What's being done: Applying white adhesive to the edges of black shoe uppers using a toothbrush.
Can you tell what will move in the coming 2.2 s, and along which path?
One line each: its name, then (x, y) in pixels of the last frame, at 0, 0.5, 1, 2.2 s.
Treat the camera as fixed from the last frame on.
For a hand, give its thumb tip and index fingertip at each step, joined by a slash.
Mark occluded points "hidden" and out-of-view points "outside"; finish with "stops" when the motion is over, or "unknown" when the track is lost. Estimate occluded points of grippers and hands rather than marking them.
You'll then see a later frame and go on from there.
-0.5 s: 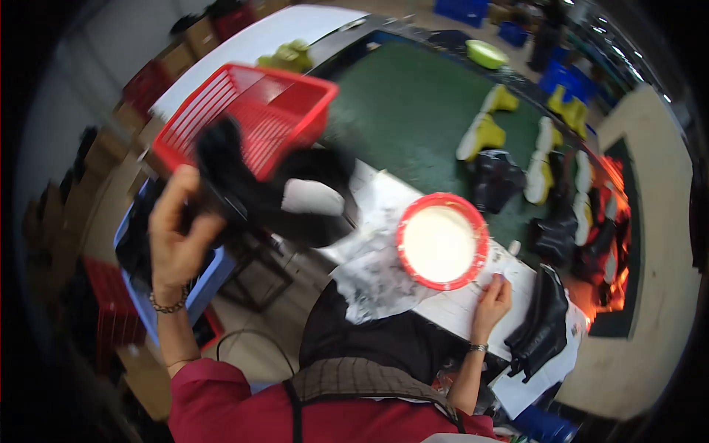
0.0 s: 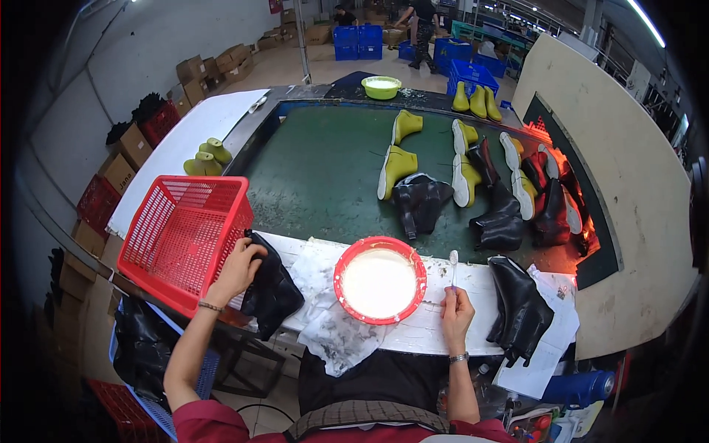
black leather shoe upper: (271, 288) (278, 281) (271, 254) (319, 313)
white toothbrush: (453, 271) (451, 273) (434, 266) (393, 278)
left hand: (259, 265)/(262, 253) (284, 259)/(261, 223) (264, 221)/(262, 211) (341, 291)/(340, 279)
right hand: (450, 291)/(445, 293) (449, 292)/(443, 290) (446, 281)/(447, 272) (409, 285)/(412, 275)

